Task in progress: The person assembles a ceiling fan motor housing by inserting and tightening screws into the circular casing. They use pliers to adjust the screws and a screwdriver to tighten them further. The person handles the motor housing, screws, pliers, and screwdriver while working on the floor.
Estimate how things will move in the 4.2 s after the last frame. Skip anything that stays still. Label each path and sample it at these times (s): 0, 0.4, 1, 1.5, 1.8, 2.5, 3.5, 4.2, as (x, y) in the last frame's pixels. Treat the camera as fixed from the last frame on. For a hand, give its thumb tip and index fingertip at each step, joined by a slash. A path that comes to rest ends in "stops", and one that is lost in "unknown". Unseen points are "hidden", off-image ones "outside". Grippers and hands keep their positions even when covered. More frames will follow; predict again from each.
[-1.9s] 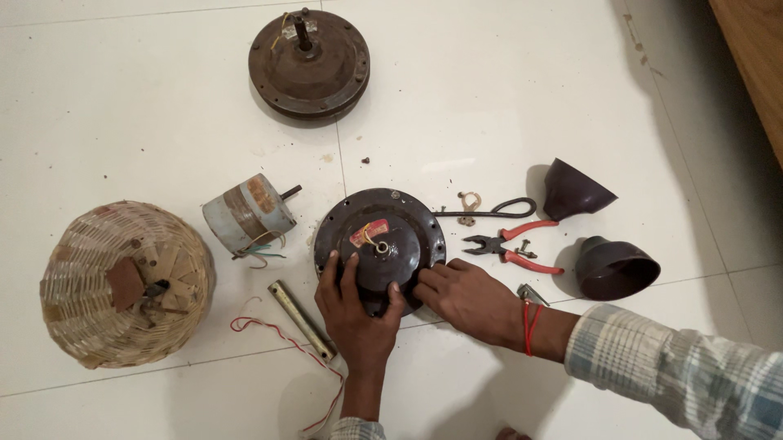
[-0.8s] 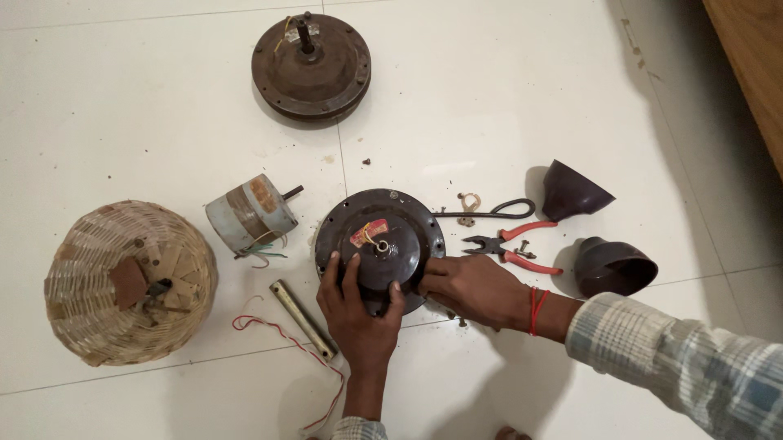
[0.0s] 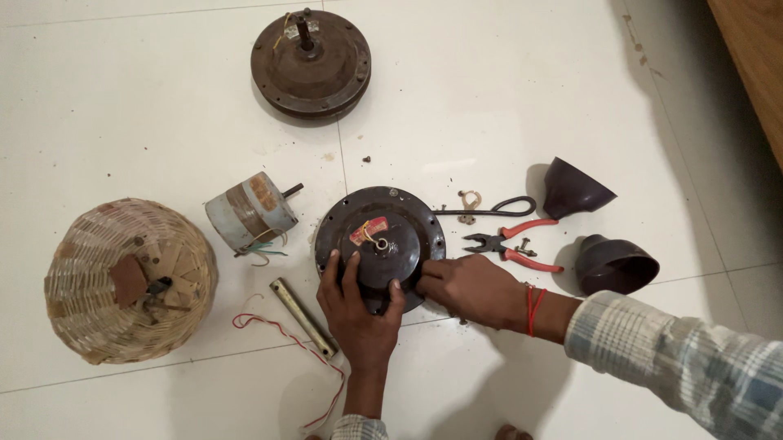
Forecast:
left hand: (393, 283)/(355, 255) (393, 283)/(355, 255) (392, 283)/(354, 254) (393, 283)/(355, 255) (393, 283)/(354, 255) (394, 283)/(354, 255) (394, 295)/(361, 280) (339, 268)/(311, 259)
right hand: (438, 299)/(427, 288) (439, 300)/(434, 291) (442, 297)/(436, 290) (441, 299)/(426, 290) (439, 295)/(427, 287) (427, 297)/(426, 289) (430, 262)/(435, 259) (418, 237)/(426, 238)

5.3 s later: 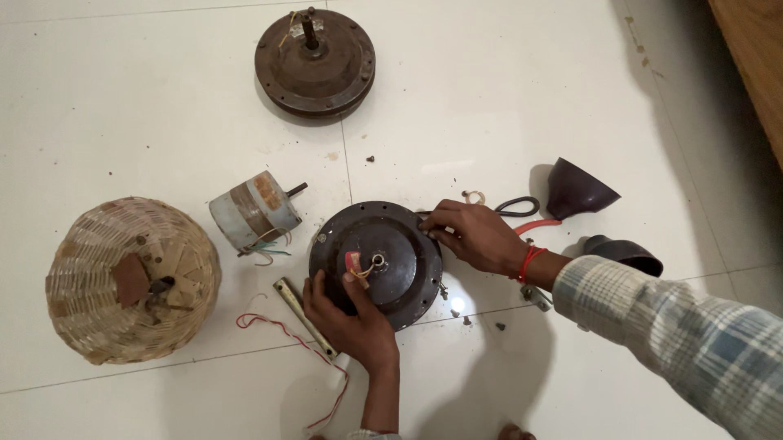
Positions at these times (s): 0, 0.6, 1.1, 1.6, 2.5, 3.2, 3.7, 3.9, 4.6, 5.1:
red-handled pliers: (520, 235) (506, 242) (508, 242) (501, 224) (488, 232) (479, 226) (480, 226) (477, 222) (487, 234) (491, 230)
left hand: (348, 277)/(320, 274) (344, 267)/(325, 260) (338, 272)/(303, 274) (338, 264)/(303, 263) (344, 262)/(305, 267) (344, 249)/(310, 243) (332, 250)/(305, 245) (342, 256)/(304, 250) stops
right hand: (422, 232)/(413, 224) (500, 247)/(495, 228) (507, 258)/(510, 236) (500, 240)/(512, 240) (495, 258)/(481, 249) (478, 250)/(471, 242) (487, 251)/(476, 241) (482, 243)/(470, 231) (493, 257)/(481, 248) (490, 257)/(480, 251)

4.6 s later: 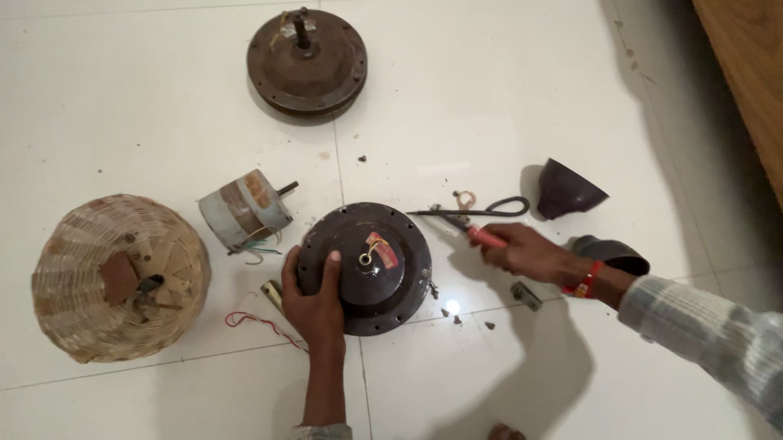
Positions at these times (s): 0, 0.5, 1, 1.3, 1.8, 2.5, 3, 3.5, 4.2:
dark glossy fan motor housing with red label: (365, 268) (364, 268) (363, 268) (365, 267) (364, 268) (365, 268) (366, 267) (367, 267) (384, 255)
red-handled pliers: (478, 235) (482, 230) (471, 262) (487, 218) (497, 222) (471, 242) (471, 241) (494, 243) (513, 246)
left hand: (333, 255)/(300, 248) (332, 255)/(300, 247) (332, 254)/(299, 246) (331, 254)/(300, 246) (318, 255)/(300, 247) (272, 281)/(298, 252) (269, 281)/(299, 249) (329, 304)/(307, 287) (354, 296)/(324, 278)
right hand: (485, 258)/(473, 248) (482, 257)/(472, 252) (478, 279)/(474, 276) (484, 253)/(474, 248) (502, 242)/(504, 229) (481, 264)/(478, 255) (475, 262)/(470, 250) (501, 261)/(507, 236) (439, 245)/(433, 233)

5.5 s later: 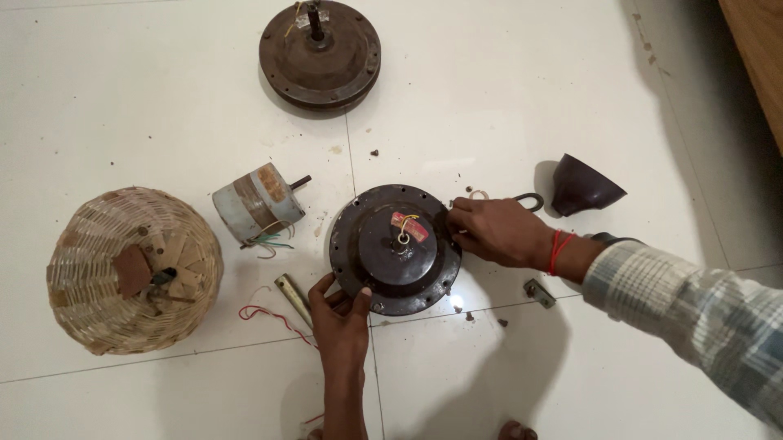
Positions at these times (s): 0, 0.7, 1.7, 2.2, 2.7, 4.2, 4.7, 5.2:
left hand: (365, 290)/(335, 275) (368, 290)/(337, 277) (368, 289)/(337, 278) (372, 289)/(340, 278) (373, 289)/(342, 281) (395, 303)/(373, 305) stops
right hand: (454, 238)/(460, 228) (451, 236)/(447, 227) (455, 237)/(450, 229) (465, 228)/(454, 219) (458, 231)/(463, 223) (442, 206)/(449, 198) (443, 210)/(452, 199) (443, 211)/(456, 202)

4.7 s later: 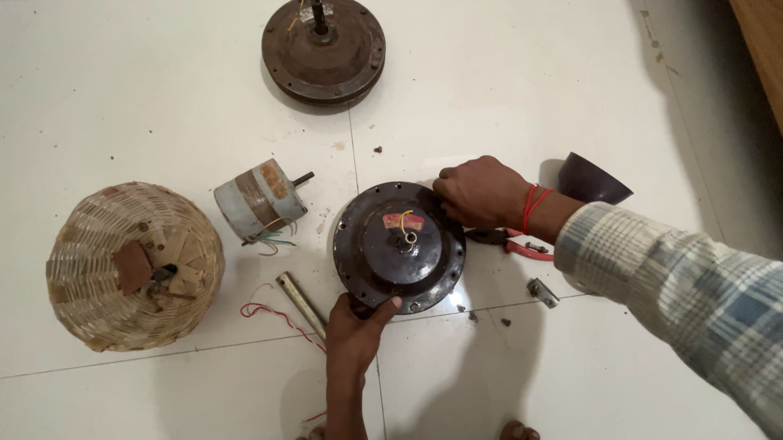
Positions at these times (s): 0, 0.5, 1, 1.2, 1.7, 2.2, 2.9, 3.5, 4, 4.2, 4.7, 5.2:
right hand: (446, 208)/(455, 197) (446, 209)/(459, 200) (437, 200)/(455, 216) (457, 199)/(464, 199) (444, 202)/(451, 197) (442, 200)/(455, 193) (435, 193)/(452, 214) (441, 201)/(437, 194) (438, 203)/(445, 199) (435, 200)/(446, 201) (453, 200)/(442, 195) (439, 206)/(444, 194)

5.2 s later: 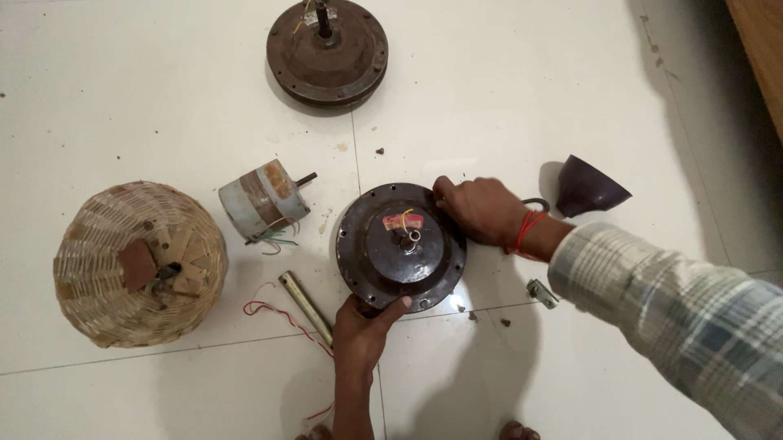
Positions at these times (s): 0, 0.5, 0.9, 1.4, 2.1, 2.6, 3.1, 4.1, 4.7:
left hand: (408, 300)/(390, 294) (407, 300)/(383, 301) (407, 299)/(385, 296) (408, 299)/(383, 296) (407, 299)/(385, 297) (408, 299)/(389, 298) (427, 296)/(410, 314) stops
right hand: (440, 207)/(445, 195) (447, 212)/(441, 195) (455, 203)/(440, 188) (432, 201)/(450, 193) (460, 221)/(438, 193) (441, 204)/(446, 189) (454, 305)/(445, 291) stops

